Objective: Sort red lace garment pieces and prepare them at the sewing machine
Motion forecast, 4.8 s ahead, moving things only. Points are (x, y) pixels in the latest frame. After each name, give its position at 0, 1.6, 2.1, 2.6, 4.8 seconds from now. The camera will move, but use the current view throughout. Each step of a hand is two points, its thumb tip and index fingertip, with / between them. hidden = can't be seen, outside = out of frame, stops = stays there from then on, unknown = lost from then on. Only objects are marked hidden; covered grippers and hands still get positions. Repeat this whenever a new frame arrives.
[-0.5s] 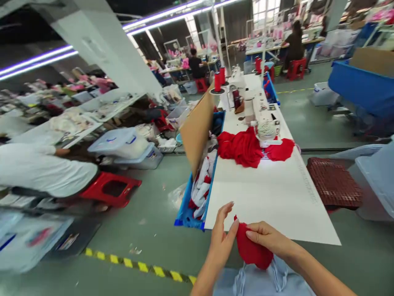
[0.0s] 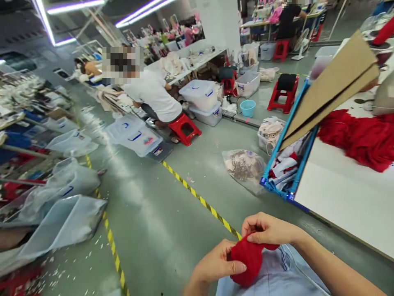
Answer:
red lace garment piece: (247, 261) (171, 123) (200, 98) (221, 80) hidden
left hand: (247, 262)/(249, 270) (170, 119)/(171, 122) unknown
right hand: (246, 243)/(247, 244) (217, 109)/(220, 110) (230, 88)/(232, 89) (249, 80)/(252, 83) (349, 37)/(343, 44)

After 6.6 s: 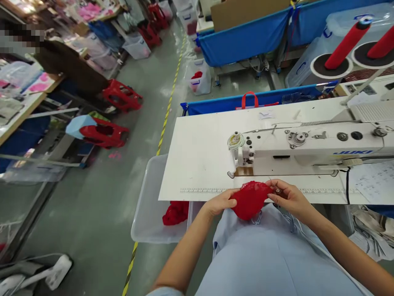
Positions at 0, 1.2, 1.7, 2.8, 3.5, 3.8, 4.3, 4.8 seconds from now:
red lace garment piece: (251, 200) (224, 207) (218, 210) (209, 194) (215, 199) (216, 202) stops
small black thread snips: (278, 192) (243, 185) (240, 188) (222, 181) (227, 178) hidden hidden hidden
left hand: (238, 202)/(252, 196) (206, 198)/(226, 190) (215, 189)/(220, 193) (210, 205)/(212, 192) (218, 182)/(221, 181) (219, 182)/(224, 181) (220, 183)/(224, 184) (219, 184)/(222, 186)
right hand: (266, 195)/(262, 188) (229, 186)/(233, 191) (230, 195)/(233, 190) (210, 185)/(218, 188) (240, 183)/(225, 179) (246, 185)/(216, 177) (241, 186)/(217, 180) (237, 188)/(218, 184)

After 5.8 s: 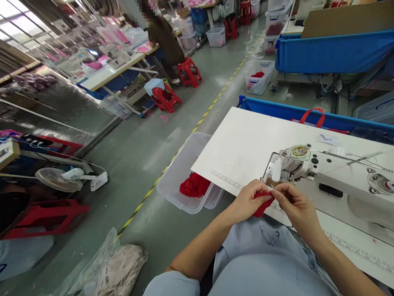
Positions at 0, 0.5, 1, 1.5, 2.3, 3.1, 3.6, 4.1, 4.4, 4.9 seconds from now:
red lace garment piece: (262, 203) (266, 197) (269, 197) (258, 200) (268, 206) (261, 214) (280, 229) (281, 215) (278, 210) (277, 208)
small black thread snips: (275, 191) (287, 199) hidden hidden (296, 227) (304, 226) (309, 225) (320, 214) (310, 211) (306, 211)
left hand: (276, 195)/(269, 200) (276, 202)/(275, 204) (269, 201)/(271, 203) (263, 188)/(263, 195) (283, 222)/(278, 208) (269, 209)/(253, 212) (294, 231)/(281, 231) (288, 208)/(277, 209) (280, 210)/(275, 202) (282, 196)/(276, 199)
right hand: (273, 191)/(275, 199) (274, 191)/(273, 196) (270, 205)/(268, 208) (268, 190)/(267, 187) (281, 198)/(286, 214) (347, 241)/(358, 254) (289, 220)/(286, 222) (307, 205)/(299, 203) (292, 203)/(291, 207) (290, 200)/(285, 202)

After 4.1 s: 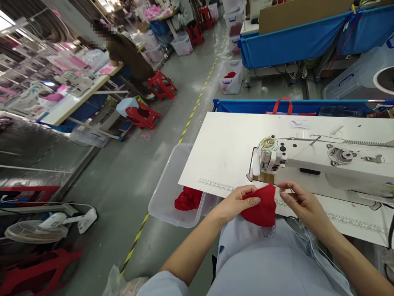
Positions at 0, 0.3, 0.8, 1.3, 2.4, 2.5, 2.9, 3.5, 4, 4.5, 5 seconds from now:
red lace garment piece: (261, 206) (258, 202) (258, 201) (261, 200) (254, 208) (253, 208) (255, 207) (256, 212) (268, 202) (277, 210) (278, 214)
small black thread snips: (293, 197) (285, 196) (283, 197) (288, 198) (276, 210) (275, 211) (285, 226) hidden hidden hidden hidden
left hand: (264, 199)/(258, 201) (256, 203)/(256, 196) (257, 189)/(257, 192) (254, 187)/(256, 191) (263, 192)/(267, 193) (263, 192)/(268, 194) (264, 193)/(266, 201) (269, 200)/(273, 203) (282, 221)/(277, 199) (277, 215)/(269, 223) (275, 205)/(273, 209)
right hand: (280, 191)/(277, 191) (268, 193)/(270, 196) (267, 190)/(265, 193) (277, 190)/(276, 191) (279, 198)/(261, 191) (276, 199)/(260, 192) (268, 196)/(262, 192) (272, 196)/(270, 201) (288, 191)/(294, 204) (295, 208)/(305, 221) (282, 206)/(282, 215)

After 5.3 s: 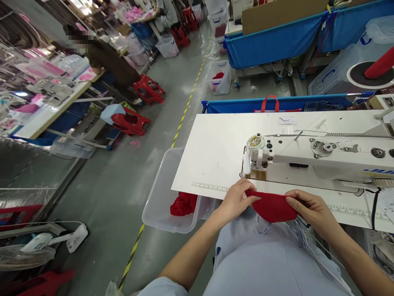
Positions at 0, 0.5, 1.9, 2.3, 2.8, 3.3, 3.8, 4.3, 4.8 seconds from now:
red lace garment piece: (273, 207) (277, 207) (264, 202) (263, 201) (264, 199) (268, 193) (266, 211) (263, 199) (277, 216)
small black thread snips: hidden (310, 221) hidden hidden (280, 208) hidden hidden hidden hidden
left hand: (258, 196)/(256, 195) (268, 194)/(261, 197) (276, 193)/(275, 194) (274, 192)/(273, 193) (276, 191)/(276, 193) (280, 197)/(275, 203) (271, 201)/(277, 206) (258, 201)/(267, 197) (279, 218)/(279, 193)
right hand: (286, 197)/(283, 205) (294, 195)/(292, 204) (289, 202)/(270, 190) (287, 201)/(269, 189) (282, 198)/(270, 190) (279, 194)/(279, 198) (278, 206)/(270, 213) (303, 244)/(307, 256) (283, 198)/(271, 198)

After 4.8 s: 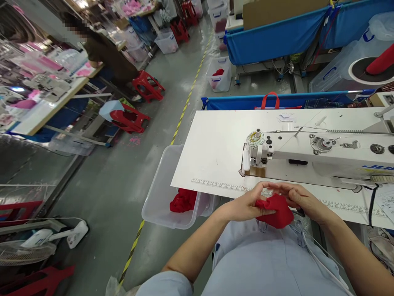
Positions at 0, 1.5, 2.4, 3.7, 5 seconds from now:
red lace garment piece: (276, 211) (258, 193) (248, 208) (226, 206) (262, 194)
small black thread snips: hidden (311, 206) hidden hidden (301, 204)
thin red fabric strip: hidden (302, 176) (301, 167) stops
left hand: (278, 213)/(278, 189) (255, 189)/(255, 193) (251, 195)/(249, 200) (228, 200)/(228, 205) (251, 191)/(249, 193)
right hand: (282, 193)/(270, 194) (307, 180)/(308, 184) (260, 191)/(261, 193) (273, 203)/(271, 205) (277, 186)/(283, 189)

